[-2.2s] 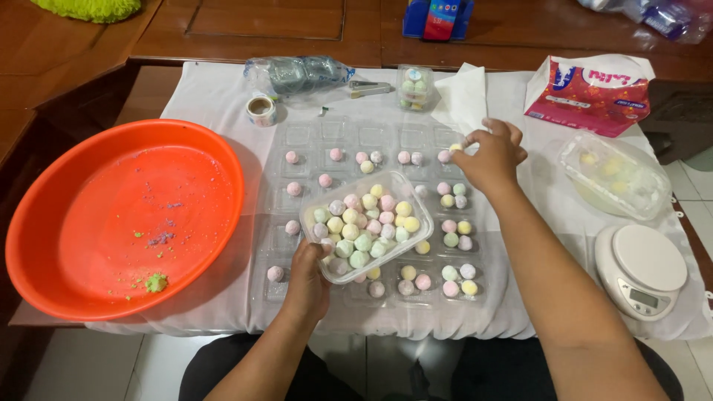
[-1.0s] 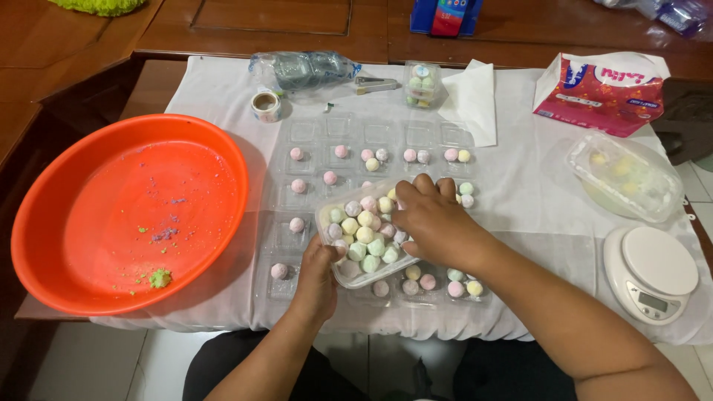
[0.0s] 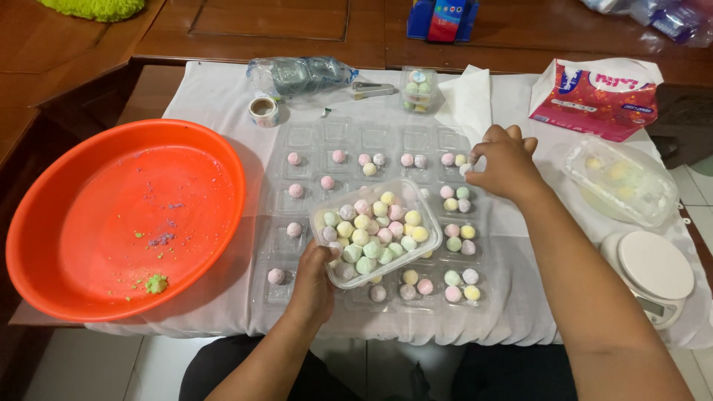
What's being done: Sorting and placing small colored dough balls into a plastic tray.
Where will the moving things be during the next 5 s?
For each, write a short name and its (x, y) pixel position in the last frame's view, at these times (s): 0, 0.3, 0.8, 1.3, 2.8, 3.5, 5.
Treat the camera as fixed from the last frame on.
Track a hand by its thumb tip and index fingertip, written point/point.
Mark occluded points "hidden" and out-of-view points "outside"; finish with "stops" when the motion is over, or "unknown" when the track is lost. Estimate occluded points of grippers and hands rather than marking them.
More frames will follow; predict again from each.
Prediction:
clear plastic tub of dough balls: (374, 232) (375, 233) (373, 231) (369, 232) (369, 232) (330, 208) (345, 216)
yellow dough ball: (413, 217) (413, 217) (413, 217) hidden (406, 215) (425, 146) (418, 161)
left hand: (337, 248)/(341, 229) (337, 248)/(340, 228) (335, 247)/(341, 226) (336, 249)/(339, 231) (333, 248)/(336, 227) (295, 231)/(301, 219) (318, 238)/(321, 218)
right hand: (466, 174)/(475, 166) (462, 175)/(472, 167) (469, 164)/(463, 159) (379, 260)/(383, 245) (410, 224)/(417, 211) (423, 151)/(434, 145) (369, 242)/(373, 229)

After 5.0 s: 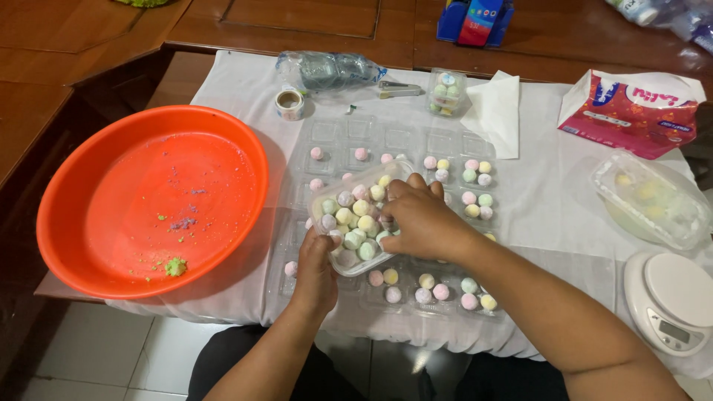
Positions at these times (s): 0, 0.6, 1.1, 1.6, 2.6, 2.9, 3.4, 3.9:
clear plastic tub of dough balls: (365, 216) (351, 208) (364, 214) (364, 214) (359, 211) (360, 210) (362, 213) (347, 206)
pale green dough ball: (383, 236) (430, 173) stops
pale green dough ball: hidden hidden hidden (367, 245) (444, 199) (444, 199) hidden hidden
yellow dough ball: hidden hidden hidden hidden (408, 204) (408, 204) (412, 206) (429, 208)
left hand: (338, 236)/(341, 216) (317, 228)/(319, 215) (333, 234)/(335, 216) (336, 234)/(337, 214) (323, 232)/(326, 212) (324, 232)/(325, 213) (329, 238)/(332, 217) (313, 226)/(317, 212)
right hand: (388, 244)/(392, 231) (425, 178)/(439, 169) (383, 248)/(387, 235) (371, 257)/(378, 240) (449, 197)/(452, 193) (451, 186)/(453, 178) (411, 213)/(424, 201) (431, 213)/(438, 203)

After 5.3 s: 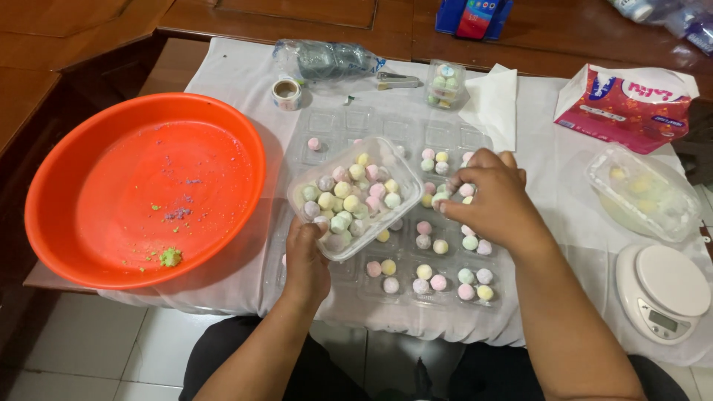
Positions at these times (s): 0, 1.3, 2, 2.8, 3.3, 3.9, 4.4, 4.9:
clear plastic tub of dough balls: (355, 197) (386, 215) (393, 226) (364, 206) (365, 207) (385, 220) stops
pale green dough ball: (440, 202) hidden hidden (423, 230) stops
left hand: (323, 222)/(322, 202) (347, 236)/(351, 213) (356, 241)/(362, 224) (326, 227)/(329, 206) (327, 230)/(330, 208) (352, 240)/(355, 220) (346, 237)/(348, 215) (350, 240)/(353, 220)
right hand: (442, 209)/(454, 199) (438, 224)/(440, 210) (383, 263)/(381, 238) (450, 297)/(451, 277) (451, 293)/(452, 271) (390, 237)/(397, 226) (388, 231)/(401, 219) (405, 240)/(394, 228)

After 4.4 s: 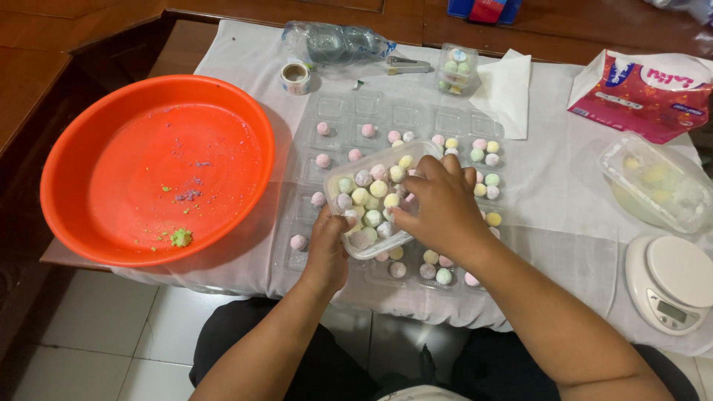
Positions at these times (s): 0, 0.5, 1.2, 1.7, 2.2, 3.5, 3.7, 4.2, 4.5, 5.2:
clear plastic tub of dough balls: (384, 199) (387, 202) (338, 163) (381, 191) (374, 188) (336, 163) (338, 165) (345, 168) (381, 187) (393, 209)
pale green dough ball: hidden hidden hidden hidden (375, 215) (414, 195) (404, 197) (407, 210) stops
left hand: (352, 219)/(354, 197) (355, 222)/(359, 202) (301, 186)/(307, 169) (338, 206)/(341, 187) (344, 209)/(346, 191) (299, 192)/(303, 170) (302, 194)/(306, 174) (306, 196)/(312, 178) (344, 210)/(346, 189) (370, 224)/(366, 204)
right hand: (394, 213)/(407, 202) (411, 223)/(400, 211) (388, 272)/(393, 254) (380, 229)/(388, 217) (374, 214)/(377, 191) (420, 208)/(423, 189) (410, 210)/(413, 194) (432, 200)/(433, 188) (414, 201)/(416, 186) (390, 206)/(381, 194)

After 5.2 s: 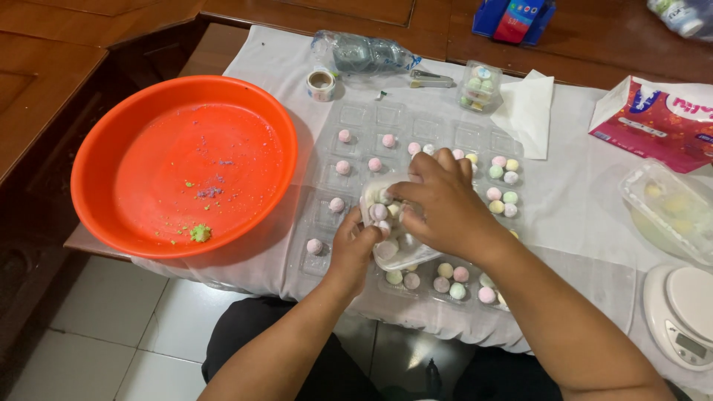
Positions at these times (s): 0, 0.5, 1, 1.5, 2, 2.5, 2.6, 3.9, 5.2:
clear plastic tub of dough balls: (408, 216) (408, 210) (380, 184) (352, 166) (361, 169) (361, 170) (361, 171) (404, 205) (341, 163)
pale green dough ball: hidden hidden (432, 142) (436, 170) hidden hidden hidden hidden (426, 176)
left hand: (385, 230)/(381, 210) (380, 224)/(380, 208) (343, 206)/(340, 188) (321, 190)/(318, 169) (328, 195)/(325, 174) (327, 192)/(326, 175) (327, 193)/(326, 174) (374, 219)/(370, 194) (308, 189)/(307, 171)
right hand: (406, 213)/(397, 201) (406, 208)/(407, 191) (434, 156)/(446, 143) (425, 180)/(435, 167) (430, 178)/(439, 169) (432, 176)/(434, 173) (434, 178)/(436, 174) (380, 204)/(383, 185) (436, 141)/(443, 139)

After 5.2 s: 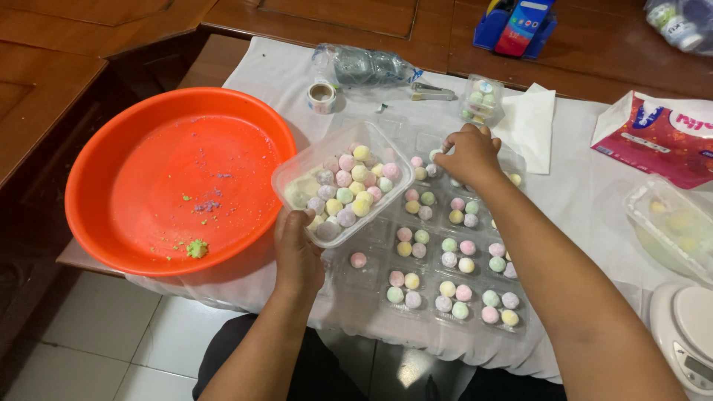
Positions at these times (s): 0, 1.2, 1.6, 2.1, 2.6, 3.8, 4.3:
clear plastic tub of dough balls: (342, 182) (381, 210) (389, 210) (367, 211) (343, 204) (288, 177) (321, 183)
pale green dough ball: hidden hidden hidden hidden (329, 192) (385, 140) hidden
left hand: (309, 208)/(308, 189) (357, 223)/(352, 203) (358, 230)/(352, 210) (343, 224)/(342, 206) (314, 226)/(312, 203) (255, 214)/(256, 197) (291, 218)/(289, 199)
right hand: (438, 157)/(445, 154) (371, 207)/(375, 195) (354, 220)/(355, 203) (346, 207)/(350, 195) (321, 209)/(323, 190) (387, 145)/(392, 136) (362, 167)/(370, 152)

